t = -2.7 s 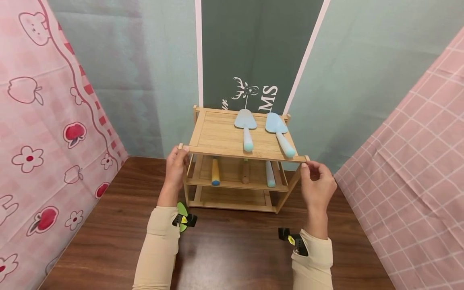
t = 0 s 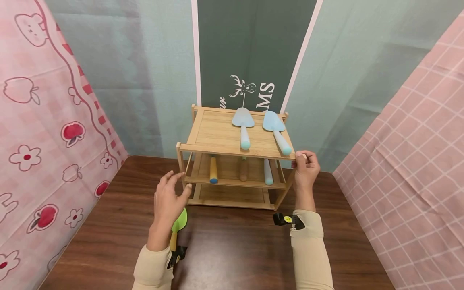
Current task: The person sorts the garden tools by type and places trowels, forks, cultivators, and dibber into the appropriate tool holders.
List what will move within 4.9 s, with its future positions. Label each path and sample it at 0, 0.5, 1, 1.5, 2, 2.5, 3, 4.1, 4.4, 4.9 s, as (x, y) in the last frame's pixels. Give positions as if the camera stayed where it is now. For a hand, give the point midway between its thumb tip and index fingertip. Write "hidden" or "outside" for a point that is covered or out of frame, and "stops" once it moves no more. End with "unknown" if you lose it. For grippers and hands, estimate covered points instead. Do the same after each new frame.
left hand: (190, 181) (191, 198) (193, 209) (189, 225) (184, 235) (174, 235) (173, 244) (173, 251) (168, 248) (161, 243)

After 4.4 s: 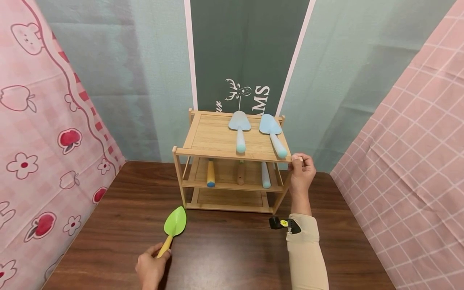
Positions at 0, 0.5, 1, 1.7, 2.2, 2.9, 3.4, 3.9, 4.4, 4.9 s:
green trowel with yellow handle: (172, 234) (168, 232) (161, 228) (156, 221) (153, 215) (155, 200) (161, 184) (170, 173) (184, 163) (197, 156)
left hand: (167, 252) (159, 248) (154, 247) (150, 243) (147, 241) (150, 228) (153, 216) (159, 208) (171, 194) (184, 182)

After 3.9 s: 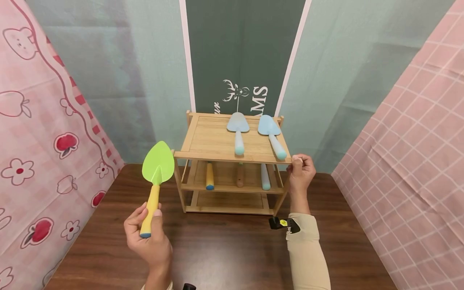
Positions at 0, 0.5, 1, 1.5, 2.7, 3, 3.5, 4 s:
green trowel with yellow handle: (155, 186) (167, 175) (183, 166) (192, 155) (200, 140) (201, 139) (202, 136) (203, 135)
left hand: (155, 214) (167, 199) (180, 187) (189, 172) (203, 145) (203, 145) (203, 148) (205, 150)

